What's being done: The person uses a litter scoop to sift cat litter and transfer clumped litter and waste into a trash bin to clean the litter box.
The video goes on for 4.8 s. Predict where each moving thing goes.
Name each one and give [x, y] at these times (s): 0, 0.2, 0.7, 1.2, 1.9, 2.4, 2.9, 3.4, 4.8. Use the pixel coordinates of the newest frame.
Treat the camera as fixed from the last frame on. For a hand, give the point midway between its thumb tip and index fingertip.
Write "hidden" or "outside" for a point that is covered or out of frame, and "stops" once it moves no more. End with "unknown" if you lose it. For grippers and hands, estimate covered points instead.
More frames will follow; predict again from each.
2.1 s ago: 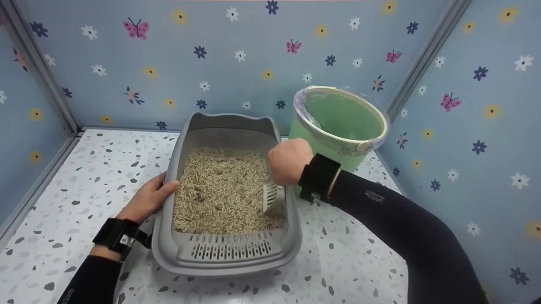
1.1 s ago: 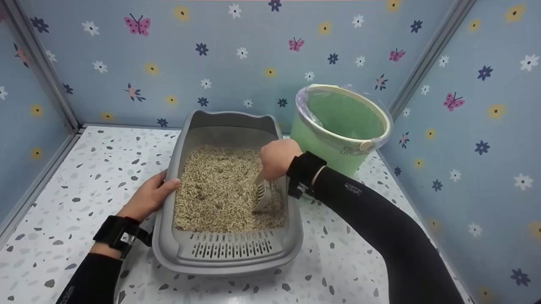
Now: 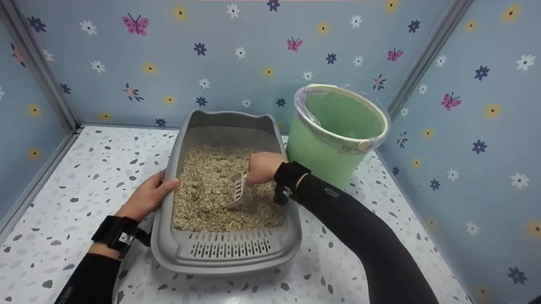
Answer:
white slotted litter scoop: [238, 188] [233, 189] [219, 189] [213, 191] [209, 193] [206, 194] [204, 192] [202, 185] [213, 164]
right hand: [248, 175] [242, 177] [229, 180] [222, 186] [221, 187] [222, 186] [222, 185] [222, 180] [238, 165]

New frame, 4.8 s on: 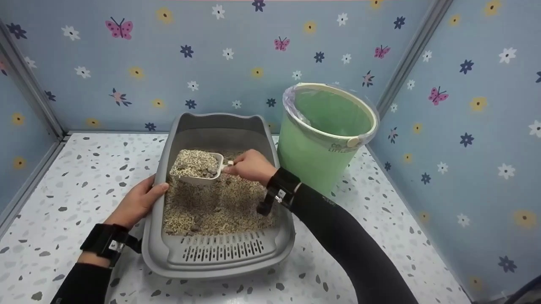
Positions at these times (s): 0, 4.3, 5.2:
white slotted litter scoop: [203, 166] hidden [234, 187]

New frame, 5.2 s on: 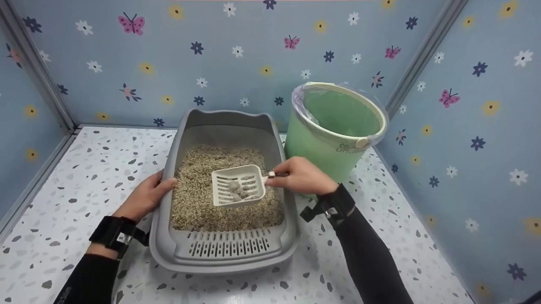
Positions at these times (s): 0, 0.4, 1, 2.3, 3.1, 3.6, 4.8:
white slotted litter scoop: [242, 185] [248, 181] [248, 180] [327, 100] [332, 105] [335, 105] [299, 107]
small grey litter clumps: [238, 188] [242, 186] [243, 184] [324, 102] [326, 111] [333, 116] hidden
right hand: [271, 180] [273, 180] [270, 177] [342, 112] [345, 115] [354, 111] [321, 115]

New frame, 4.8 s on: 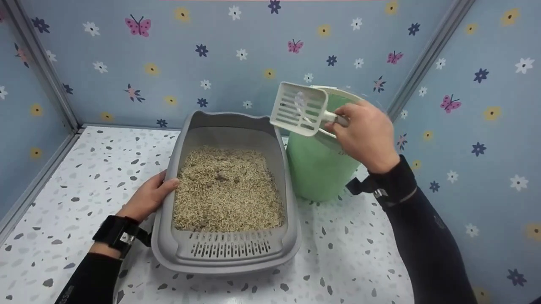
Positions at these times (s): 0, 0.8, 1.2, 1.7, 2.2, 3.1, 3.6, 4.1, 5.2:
white slotted litter scoop: [303, 110] [254, 157] [266, 170] [270, 176] [265, 172] [261, 175] [252, 173] [243, 172] [221, 178]
chunky grey litter clumps: [221, 177] [221, 177] [221, 177] [221, 177] [221, 177] [221, 177] [221, 177] [212, 179] [192, 185]
right hand: [324, 118] [269, 146] [262, 143] [262, 147] [263, 145] [256, 149] [255, 149] [249, 154] [228, 168]

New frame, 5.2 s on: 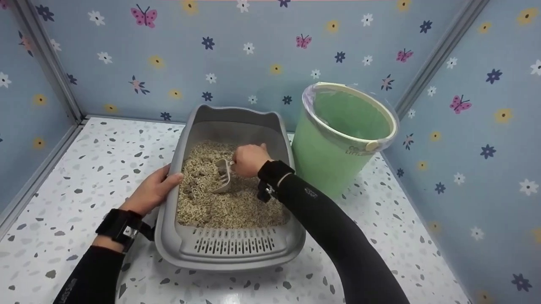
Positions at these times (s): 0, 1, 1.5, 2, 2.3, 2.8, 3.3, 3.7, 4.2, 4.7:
white slotted litter scoop: [225, 174] [220, 181] [216, 187] [211, 189] [211, 191] [207, 189] [206, 186] [206, 186] [206, 186] [205, 179]
chunky grey litter clumps: [195, 180] [196, 180] [197, 184] [198, 182] [199, 183] [201, 180] [205, 180] stops
right hand: [232, 164] [231, 173] [230, 180] [224, 183] [221, 183] [223, 184] [222, 181] [221, 180] stops

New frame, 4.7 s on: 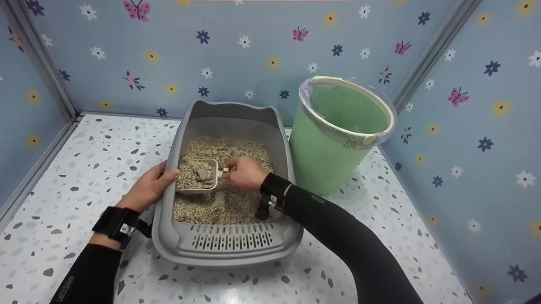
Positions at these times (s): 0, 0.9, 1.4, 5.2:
white slotted litter scoop: [202, 175] [204, 167] [214, 156] hidden
chunky grey litter clumps: [203, 174] [207, 170] [220, 162] hidden
right hand: [217, 172] [220, 168] [233, 159] unknown

